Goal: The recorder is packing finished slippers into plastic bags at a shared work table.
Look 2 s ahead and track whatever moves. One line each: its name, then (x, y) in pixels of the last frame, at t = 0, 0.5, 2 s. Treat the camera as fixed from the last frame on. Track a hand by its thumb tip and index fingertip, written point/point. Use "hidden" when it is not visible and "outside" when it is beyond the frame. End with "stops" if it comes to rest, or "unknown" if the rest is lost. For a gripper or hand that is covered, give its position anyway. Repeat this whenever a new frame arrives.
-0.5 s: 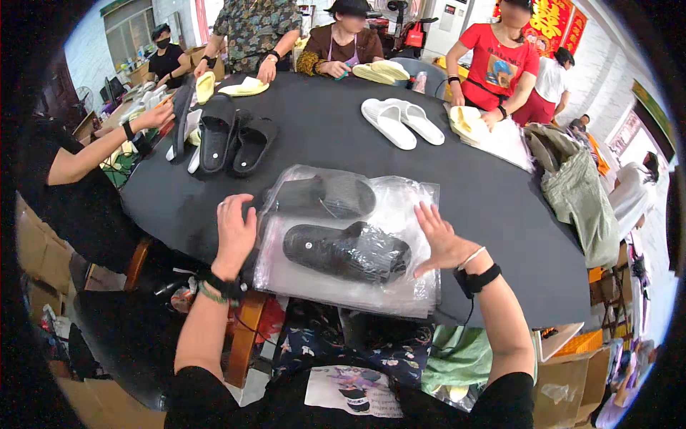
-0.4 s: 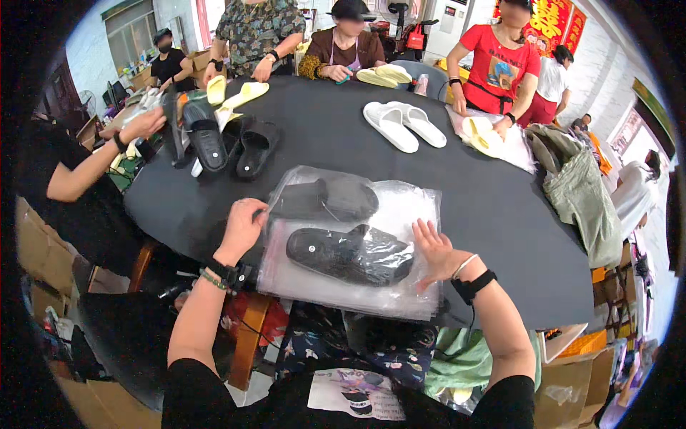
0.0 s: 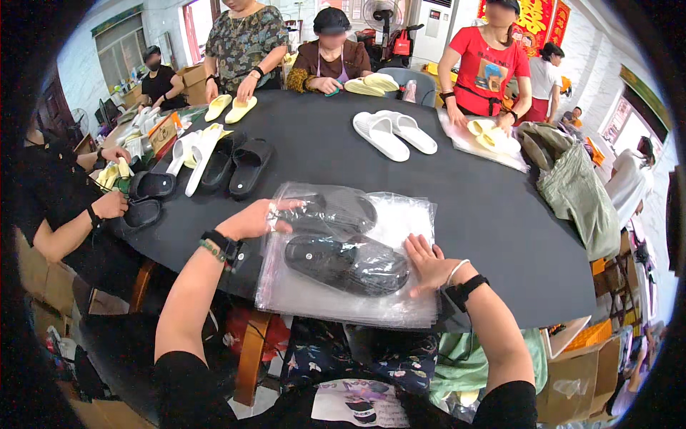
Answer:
pair of black slippers: (338, 238) (348, 237) (248, 236)
left hand: (289, 236)/(301, 203) (323, 239)/(332, 200) (219, 223)/(222, 219)

